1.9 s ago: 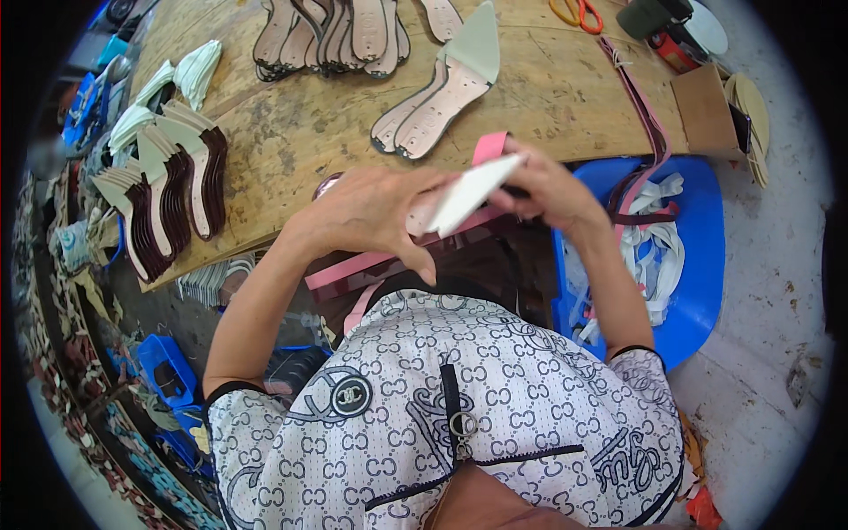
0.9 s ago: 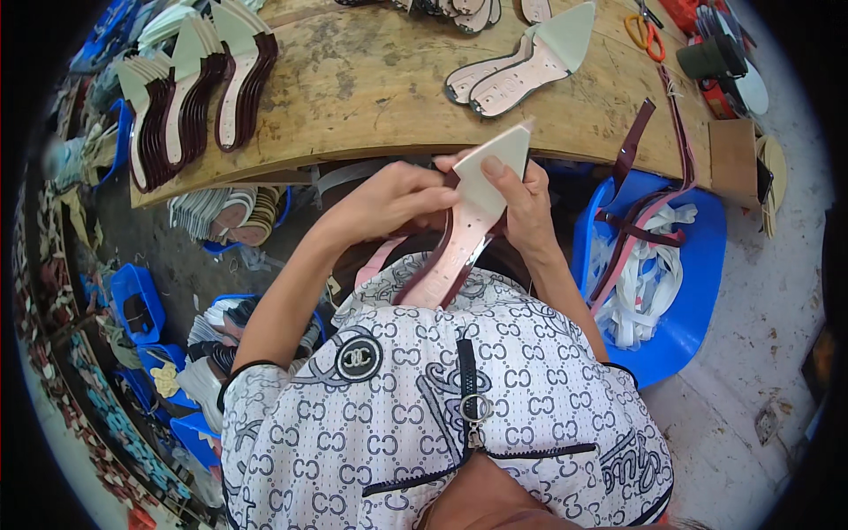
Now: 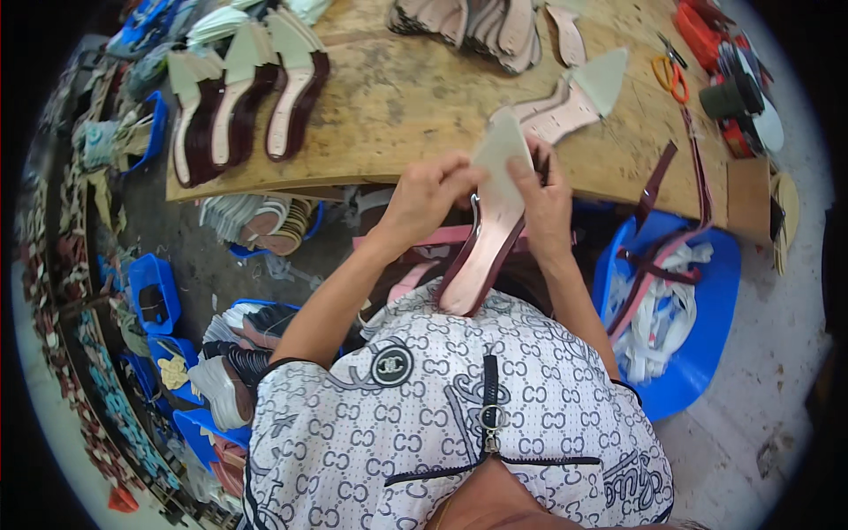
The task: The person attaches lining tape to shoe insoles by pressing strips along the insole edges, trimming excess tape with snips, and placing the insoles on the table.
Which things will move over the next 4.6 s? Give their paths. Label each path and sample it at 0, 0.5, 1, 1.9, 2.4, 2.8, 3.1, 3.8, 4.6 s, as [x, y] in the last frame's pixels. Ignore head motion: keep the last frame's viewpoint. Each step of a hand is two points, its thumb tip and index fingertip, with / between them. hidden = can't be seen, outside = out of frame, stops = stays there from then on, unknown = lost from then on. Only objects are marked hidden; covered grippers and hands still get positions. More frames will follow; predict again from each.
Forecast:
pointed pink and cream insole: [494, 223] [458, 88] [480, 121] [291, 75] [276, 87] [296, 74] [295, 72] [293, 80] [293, 80]
burgundy and pink lining tape strip: [655, 183] [655, 183] [655, 183] [655, 183] [655, 183] [655, 183] [655, 183] [631, 180] [604, 157]
left hand: [476, 180]/[474, 180] [428, 38]/[433, 32] [451, 80]/[486, 76] [321, 101]/[275, 86] [305, 99]/[263, 110] [326, 86]/[284, 100] [320, 89]/[281, 100] [594, 96]/[616, 52] [594, 89]/[585, 61]
right hand: [513, 158]/[510, 142] [471, 179]/[475, 171] [504, 96]/[486, 107] [762, 375]/[711, 432] [766, 336]/[711, 398] [787, 348]/[742, 408] [751, 430]/[713, 454] [657, 138]/[665, 147] [597, 73]/[591, 83]

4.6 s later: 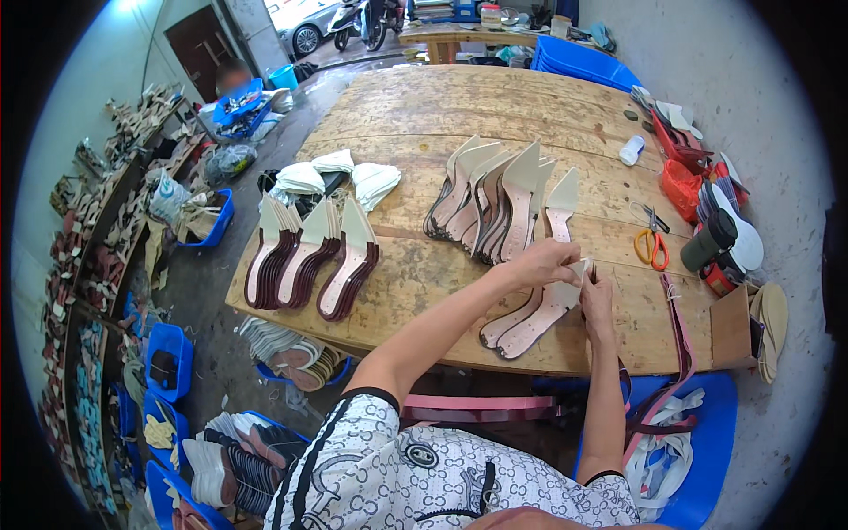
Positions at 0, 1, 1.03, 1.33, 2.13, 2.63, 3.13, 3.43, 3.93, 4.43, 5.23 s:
pointed pink and cream insole: [546, 311] [487, 359] [488, 362] [496, 376] [517, 365] [455, 339] [498, 409] [490, 407] [504, 392] [506, 382] [516, 388]
burgundy and pink lining tape strip: [588, 338] [592, 397] [592, 399] [593, 409] [614, 424] [553, 293] [578, 345] [566, 347] [577, 344] [575, 338] [595, 328]
small black thread snips: hidden [544, 328] [545, 332] [543, 346] hidden hidden [573, 390] [567, 391] [546, 381] [578, 370] [606, 350]
left hand: [574, 284]/[568, 260] [456, 287]/[457, 296] [457, 290]/[457, 297] [475, 308]/[469, 311] [515, 349]/[540, 302] [484, 303]/[490, 338] [468, 437]/[483, 393] [463, 434]/[474, 398] [509, 417]/[515, 390] [505, 413]/[513, 374] [512, 401]/[520, 376]
right hand: [581, 266]/[576, 276] [519, 326]/[517, 321] [521, 328]/[519, 325] [518, 341]/[517, 341] [534, 321]/[529, 326] [550, 330]/[539, 338] [546, 386]/[539, 388] [542, 390]/[540, 396] [549, 361]/[522, 359] [566, 349]/[550, 364] [594, 333]/[571, 329]

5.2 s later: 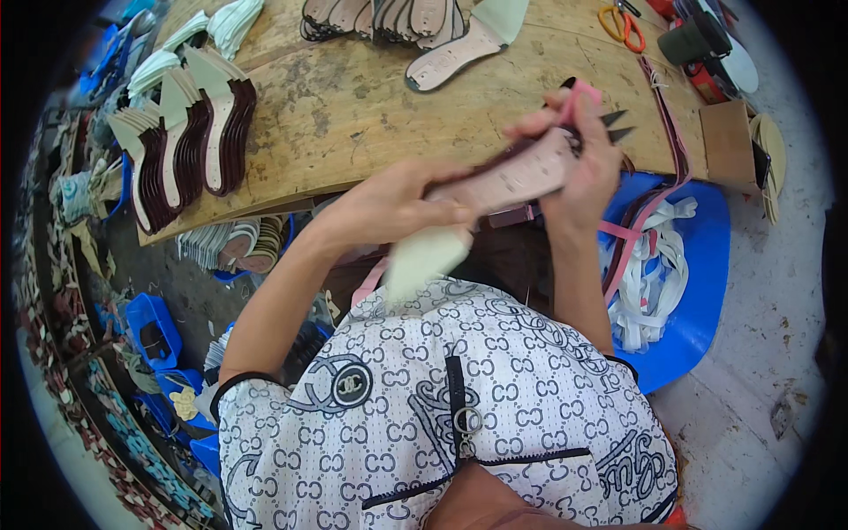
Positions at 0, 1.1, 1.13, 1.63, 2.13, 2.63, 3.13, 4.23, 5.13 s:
pointed pink and cream insole: [480, 199] [503, 153] [503, 157] [490, 172] [531, 158] [510, 168] [548, 184] [461, 181] [469, 218]
burgundy and pink lining tape strip: [580, 99] [585, 68] [577, 67] [558, 162] [547, 116] [573, 130] [589, 132] [522, 123] [572, 128]
small black thread snips: [607, 130] [595, 93] [589, 89] [582, 118] [575, 149] [566, 179] [629, 140] hidden hidden
left hand: [478, 215]/[481, 176] [529, 98]/[501, 48] [528, 92]/[501, 48] [472, 86]/[475, 86] [509, 213]/[501, 135] [489, 212]/[495, 154] [572, 253]/[542, 183] [462, 248]/[481, 159] [482, 235]/[456, 184]
right hand: [583, 104]/[546, 99] [544, 81]/[535, 78] [549, 72]/[538, 70] [551, 174]/[514, 165] [596, 169]/[537, 121] [536, 167]/[531, 151] [601, 119]/[595, 135] [514, 141]/[503, 142] [494, 169]/[476, 171]

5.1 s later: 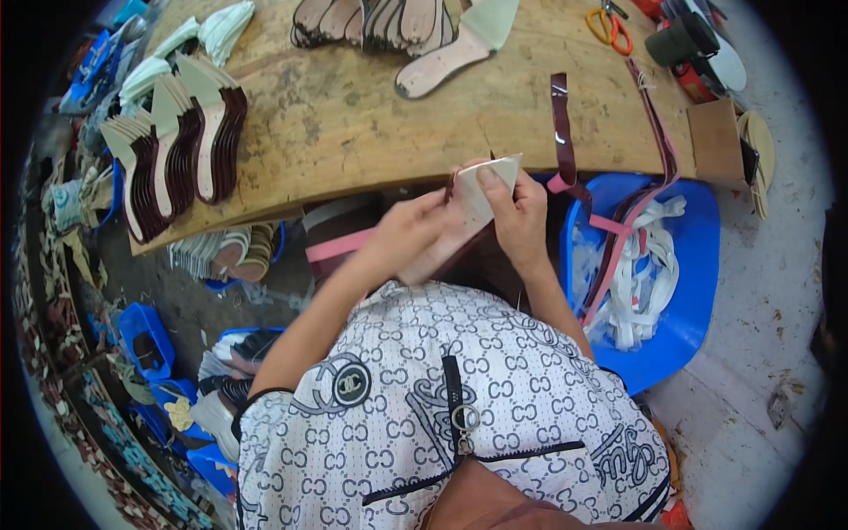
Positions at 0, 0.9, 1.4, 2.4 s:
pointed pink and cream insole: [461, 223] [441, 215] [346, 106] [216, 85]
burgundy and pink lining tape strip: [562, 132] [562, 132] [562, 132] [562, 94]
left hand: [474, 240]/[448, 190] [438, 177]/[444, 166] [312, 58]/[324, 61] [255, 101]/[225, 87]
right hand: [485, 175]/[468, 177] [440, 143]/[428, 134] [390, 173]/[392, 169] [561, 101]/[548, 110]

